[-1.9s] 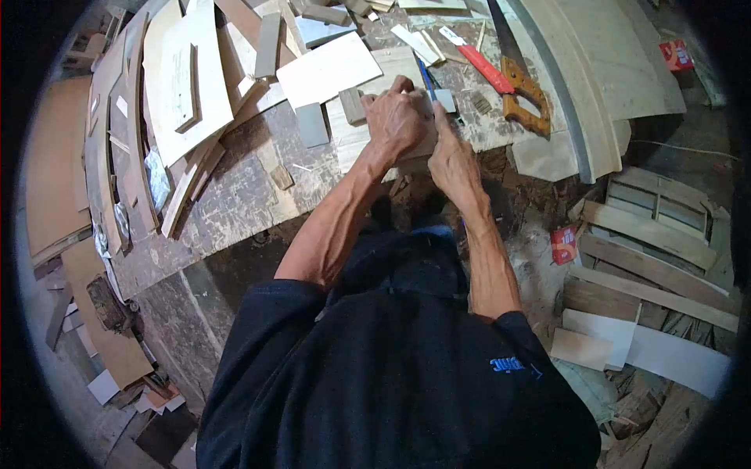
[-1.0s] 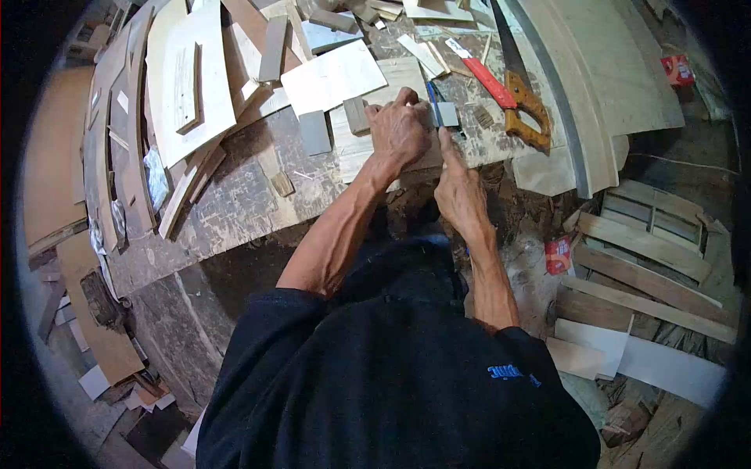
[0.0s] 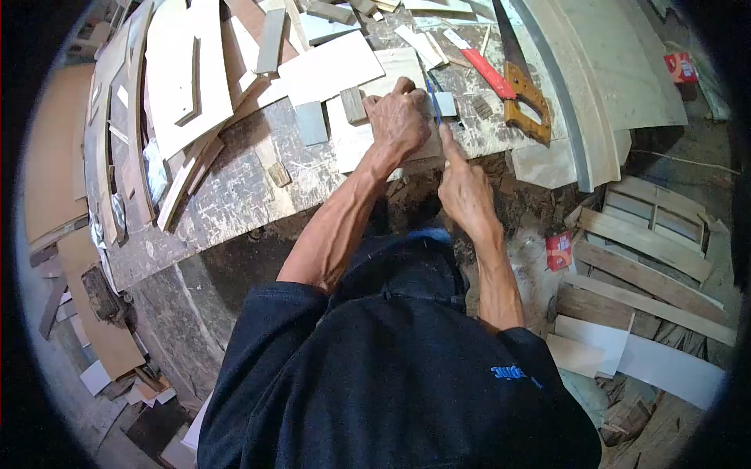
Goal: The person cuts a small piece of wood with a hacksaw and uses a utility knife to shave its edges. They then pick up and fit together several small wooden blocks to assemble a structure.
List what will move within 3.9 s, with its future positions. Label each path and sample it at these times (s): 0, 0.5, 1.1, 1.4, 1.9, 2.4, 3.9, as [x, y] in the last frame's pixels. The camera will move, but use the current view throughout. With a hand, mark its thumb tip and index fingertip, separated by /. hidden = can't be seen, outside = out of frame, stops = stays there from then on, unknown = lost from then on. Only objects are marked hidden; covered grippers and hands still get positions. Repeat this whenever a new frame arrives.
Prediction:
blue-handled hacksaw: [440, 118] [439, 116] [434, 101] [435, 101] [438, 108] [443, 120] [437, 106]
right hand: [451, 167]/[449, 124] [453, 163]/[447, 126] [447, 147]/[444, 110] [447, 154]/[445, 113] [449, 159]/[445, 118] [459, 169]/[454, 128] [449, 149]/[446, 110]

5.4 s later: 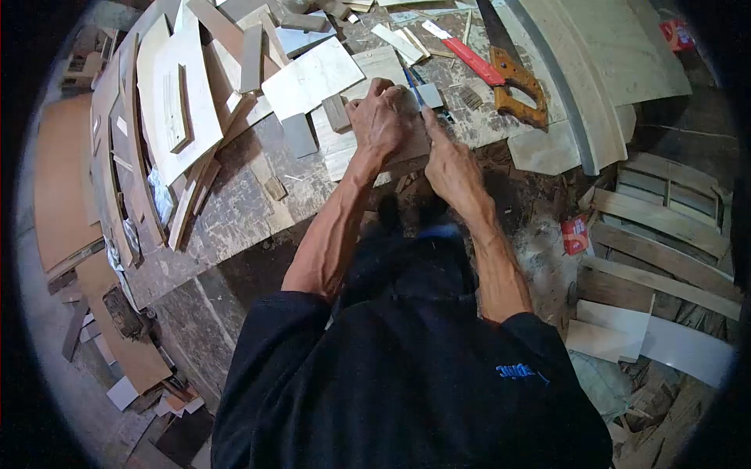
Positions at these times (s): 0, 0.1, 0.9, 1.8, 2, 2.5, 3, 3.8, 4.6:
blue-handled hacksaw: [421, 103] [427, 116] [423, 113] [423, 111] [427, 120] stops
right hand: [439, 150]/[431, 112] [441, 163]/[433, 119] [442, 168]/[435, 130] [437, 169]/[433, 120] [440, 175]/[438, 130] stops

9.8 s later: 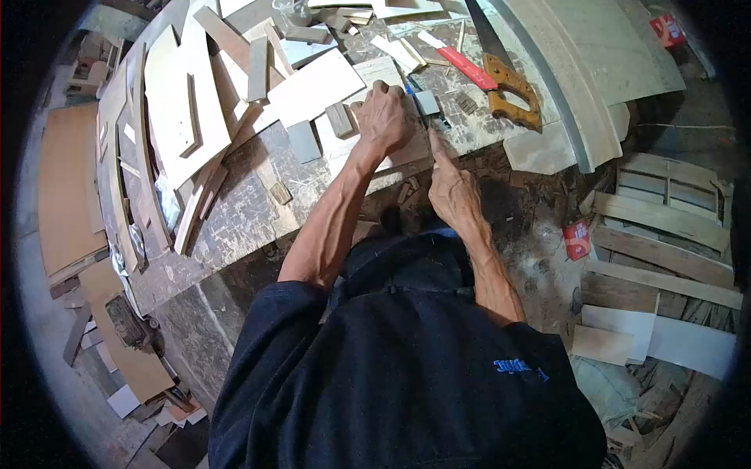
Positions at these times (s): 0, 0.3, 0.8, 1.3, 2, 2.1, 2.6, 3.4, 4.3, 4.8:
blue-handled hacksaw: [425, 124] [426, 123] [426, 125] [429, 131] [429, 144] [433, 128] [422, 116] [395, 108] stops
small gray square wood piece: [411, 108] [410, 105] [411, 107] [414, 107] [414, 106] [407, 105] [382, 108] [373, 100] [404, 85] [413, 52]
left hand: [405, 119]/[397, 96] [404, 112]/[404, 95] [406, 111]/[410, 98] [404, 112]/[411, 101] [408, 110]/[412, 102] [405, 109]/[409, 97] [381, 113]/[381, 105] [372, 99]/[364, 78] [407, 83]/[402, 57] [415, 48]/[410, 49]
right hand: [437, 173]/[436, 132] [440, 175]/[438, 130] [436, 177]/[436, 131] [441, 184]/[439, 141] [439, 186]/[441, 148] [445, 179]/[446, 139] [423, 130]/[429, 110] [384, 85]/[389, 106] [422, 58]/[420, 66] [423, 50]/[422, 59]

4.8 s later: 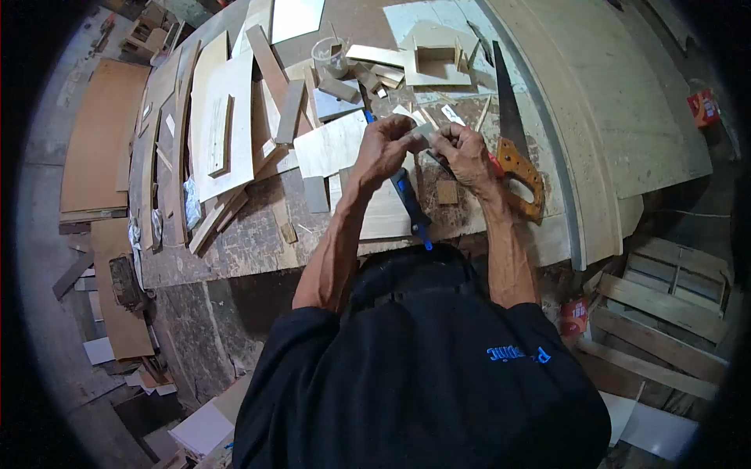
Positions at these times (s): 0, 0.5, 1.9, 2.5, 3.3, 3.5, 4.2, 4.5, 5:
small gray square wood piece: [422, 136] [404, 140] [401, 158] [408, 133] [431, 105] [432, 104] [422, 52] [424, 44] [428, 47]
small gray square wood piece: [447, 191] [448, 192] [397, 163] [417, 134] [436, 99] [438, 96] [461, 41] [457, 35] [449, 36]
left hand: [422, 135]/[420, 133] [399, 143]/[397, 136] [381, 152]/[392, 143] [403, 138]/[415, 124] [431, 118]/[434, 90] [430, 114]/[435, 94] [428, 59]/[420, 36] [426, 51]/[423, 29] [420, 54]/[425, 34]
right hand: [432, 135]/[432, 142] [451, 195]/[452, 178] [410, 155]/[412, 145] [424, 137]/[423, 125] [432, 106]/[432, 93] [436, 101]/[433, 92] [461, 56]/[464, 38] [459, 51]/[457, 30] [451, 53]/[447, 32]

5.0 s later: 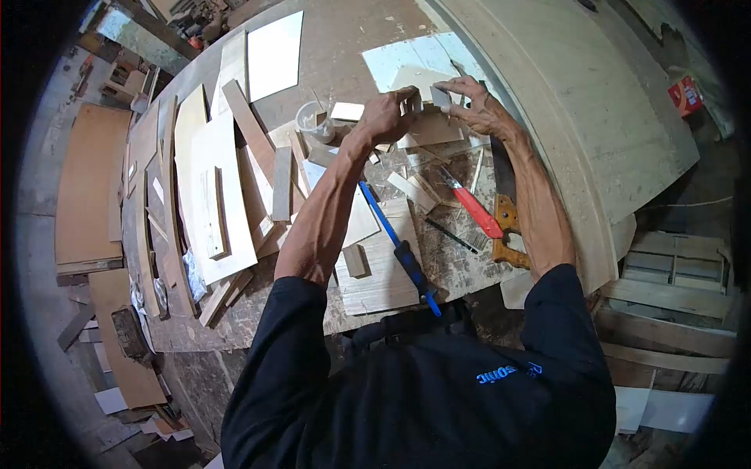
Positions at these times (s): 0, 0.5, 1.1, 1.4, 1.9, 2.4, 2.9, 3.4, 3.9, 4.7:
small gray square wood piece: [415, 102] [394, 132] [352, 216] [359, 214] stops
small gray square wood piece: [440, 96] [443, 118] [379, 222] [372, 227] [367, 230] [368, 230] [372, 229] [373, 228] [404, 192] [466, 111]
gray rectangular wood block: [317, 274] [317, 274] [317, 274] [317, 274] [320, 274] [319, 267] [317, 269] [312, 244] [357, 145] [405, 87]
left hand: [411, 118]/[413, 92] [398, 150]/[390, 115] [350, 242]/[342, 205] [306, 254]/[288, 232] [333, 273]/[301, 256] [304, 257]/[291, 240] [325, 277]/[304, 254] [318, 257]/[309, 230] [354, 147]/[353, 126] [409, 100]/[400, 71]
right hand: [442, 113]/[436, 88] [442, 132]/[446, 107] [385, 236]/[377, 209] [381, 241]/[373, 216] [376, 244]/[367, 219] [376, 245]/[368, 219] [379, 240]/[372, 214] [380, 242]/[373, 217] [408, 207]/[411, 180] [463, 125]/[469, 102]

